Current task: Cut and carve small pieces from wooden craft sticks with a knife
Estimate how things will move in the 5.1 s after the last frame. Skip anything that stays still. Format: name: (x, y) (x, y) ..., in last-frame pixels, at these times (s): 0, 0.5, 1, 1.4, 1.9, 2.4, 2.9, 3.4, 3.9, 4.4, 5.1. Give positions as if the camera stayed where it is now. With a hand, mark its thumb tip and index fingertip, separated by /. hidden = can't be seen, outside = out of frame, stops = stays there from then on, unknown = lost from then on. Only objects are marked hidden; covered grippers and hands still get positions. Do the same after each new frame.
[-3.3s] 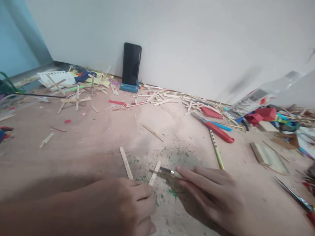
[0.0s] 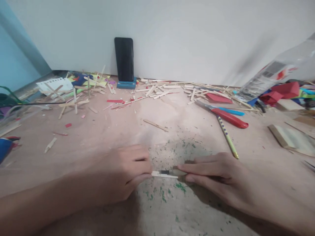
craft knife with slim handle: (183, 174) (182, 175) (182, 174) (181, 174) (181, 175) (180, 174) (182, 172) (186, 172) (186, 170) (191, 169) (227, 145)
left hand: (151, 170)/(151, 180) (152, 170)/(150, 179) (151, 172)/(151, 179) (152, 172)/(151, 179) (152, 172)/(151, 180) (151, 172)/(153, 180) (151, 173)/(151, 180) (151, 172)/(152, 179) (151, 174)/(153, 180) (153, 174)/(153, 180) (157, 180)/(145, 181)
right hand: (184, 174)/(172, 174) (183, 177)/(171, 174) (183, 177)/(169, 172) (185, 177)/(171, 177) (182, 179)/(169, 174) (182, 179)/(169, 174) (181, 177)/(170, 176) (182, 178)/(171, 176) (188, 172)/(174, 171) (197, 167)/(185, 172) (220, 139)/(212, 141)

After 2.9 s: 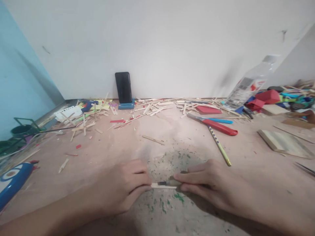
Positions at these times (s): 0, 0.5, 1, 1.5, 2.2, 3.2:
craft knife with slim handle: (179, 182) (182, 182) (182, 180) (185, 177) (209, 153) (201, 157)
left hand: (150, 184)/(152, 192) (150, 183)/(152, 191) (150, 185)/(153, 192) (152, 185)/(153, 191) (155, 190)/(146, 193) (140, 170)/(152, 174)
right hand: (177, 187)/(169, 187) (178, 187)/(170, 187) (183, 181)/(171, 181) (189, 175)/(180, 181) (202, 147)/(199, 150) (194, 155)/(181, 151)

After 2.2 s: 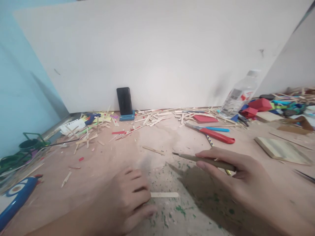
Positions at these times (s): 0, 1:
craft knife with slim handle: (204, 162) (197, 167)
wooden craft stick: (160, 195) (154, 195)
left hand: (155, 203)/(146, 206) (140, 181)/(152, 186)
right hand: (197, 157)/(195, 159) (191, 165)/(179, 161)

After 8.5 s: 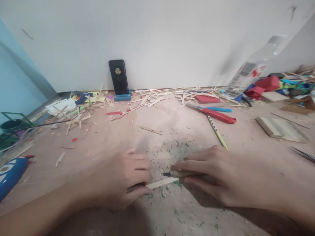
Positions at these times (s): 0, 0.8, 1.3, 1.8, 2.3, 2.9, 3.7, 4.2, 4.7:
craft knife with slim handle: (184, 174) (186, 169) (177, 172) (172, 168) (172, 169) (173, 171) (173, 174) (182, 175) (193, 176)
wooden craft stick: (161, 183) (157, 173) (153, 174) (154, 172) (154, 172) (154, 172) (155, 172) (154, 170) (157, 169)
left hand: (151, 188)/(139, 190) (151, 186)/(166, 167) (159, 196)/(162, 159) (160, 193)/(161, 156) (160, 193)/(161, 156) (160, 193)/(161, 154) (160, 193)/(161, 154) (160, 190)/(161, 155) (157, 193)/(161, 153)
right hand: (185, 176)/(175, 179) (185, 169)/(184, 179) (178, 172)/(168, 175) (173, 166)/(163, 170) (175, 170)/(163, 173) (176, 170)/(163, 172) (176, 173)/(164, 173) unknown

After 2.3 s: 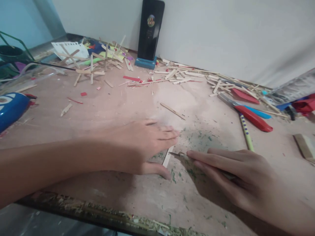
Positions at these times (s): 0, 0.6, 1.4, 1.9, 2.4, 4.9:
craft knife with slim handle: (196, 161) (197, 163) (197, 166) (211, 171) (228, 177) hidden
wooden craft stick: (168, 156) (168, 156) (169, 156) (168, 154) (175, 155) (174, 153)
left hand: (171, 178)/(178, 142) (171, 177)/(178, 140) (171, 177)/(178, 141) (171, 175)/(177, 141) (168, 177)/(182, 139) (159, 147)/(162, 155)

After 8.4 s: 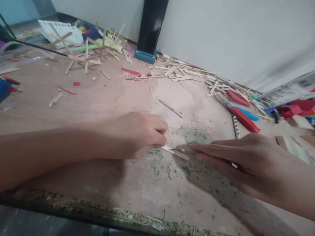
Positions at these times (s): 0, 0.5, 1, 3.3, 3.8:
wooden craft stick: (172, 151) (171, 151) (172, 150) (168, 158) (168, 159)
left hand: (156, 140)/(152, 150) (158, 140)/(153, 151) (158, 141)/(155, 151) (168, 174)/(178, 144) (166, 175)/(177, 144)

